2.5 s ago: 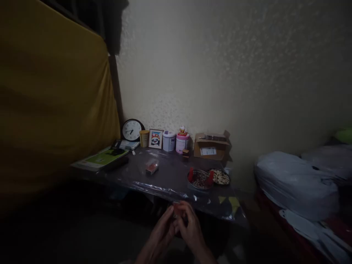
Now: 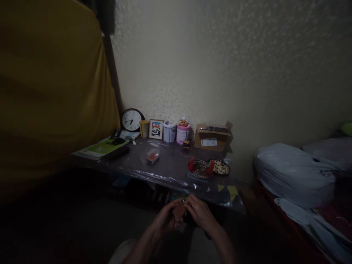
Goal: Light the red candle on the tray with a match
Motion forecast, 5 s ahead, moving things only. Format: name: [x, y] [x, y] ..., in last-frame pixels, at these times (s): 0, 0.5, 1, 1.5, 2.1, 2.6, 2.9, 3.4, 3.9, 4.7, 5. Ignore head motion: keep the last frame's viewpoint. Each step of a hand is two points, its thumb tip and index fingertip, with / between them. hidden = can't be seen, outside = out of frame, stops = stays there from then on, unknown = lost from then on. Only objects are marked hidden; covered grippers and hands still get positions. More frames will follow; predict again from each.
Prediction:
small reddish-brown matchbox: [179, 211] [178, 210] [178, 208] [177, 207] [177, 205] [179, 203] [177, 200] [179, 204] [179, 205] [182, 201] [181, 199]
wooden matchstick: hidden [184, 202] [183, 201] [183, 200] [182, 197] hidden hidden hidden hidden [189, 195] [187, 196]
left hand: [178, 204]/[183, 198] [177, 202]/[182, 197] [176, 202]/[182, 198] [176, 201]/[181, 196] [175, 200]/[180, 192] [175, 200]/[177, 192] [173, 198]/[175, 191] [176, 198]/[179, 199] [178, 199]/[179, 194] stops
right hand: [187, 204]/[185, 208] [189, 203]/[186, 208] [190, 205]/[184, 208] [190, 207]/[184, 207] [191, 202]/[188, 204] [186, 202]/[185, 202] [182, 207]/[183, 209] [184, 204]/[185, 207] [183, 203]/[186, 205] [195, 191]/[194, 192] [190, 196]/[189, 196]

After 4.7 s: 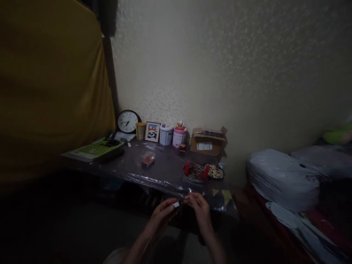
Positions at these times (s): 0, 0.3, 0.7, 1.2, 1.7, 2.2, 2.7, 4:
small reddish-brown matchbox: [177, 205] [176, 204] [176, 203] [173, 199] [171, 198] [170, 197] stops
wooden matchstick: [184, 199] [182, 200] [181, 198] [181, 193] [192, 188] [197, 182] [196, 175] [191, 162]
left hand: [174, 206]/[176, 200] [173, 204]/[174, 200] [172, 203]/[173, 199] [170, 199]/[171, 198] [168, 199]/[170, 198] [166, 196]/[168, 197] stops
right hand: [190, 195]/[189, 196] [185, 200]/[184, 200] [185, 201]/[182, 200] [188, 197]/[185, 197] [196, 190]/[195, 191] [203, 186]/[201, 186] [200, 177]/[200, 177] [194, 163]/[195, 164]

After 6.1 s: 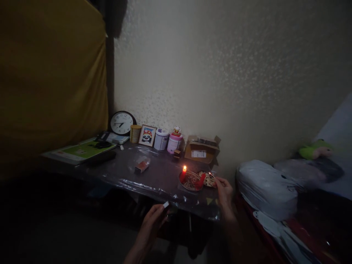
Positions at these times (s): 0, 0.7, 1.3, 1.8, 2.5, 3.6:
small reddish-brown matchbox: [166, 206] [170, 206] [169, 207] [170, 211] [172, 216] [170, 219]
left hand: [162, 207]/[165, 208] [165, 205]/[167, 208] [165, 205]/[166, 207] [167, 210]/[168, 211] [172, 219]/[170, 216] [172, 221]/[169, 218]
right hand: [215, 177]/[215, 179] [213, 179]/[211, 180] [211, 178]/[209, 179] [191, 201]/[187, 205] [173, 220]/[172, 216] [173, 221]/[172, 217]

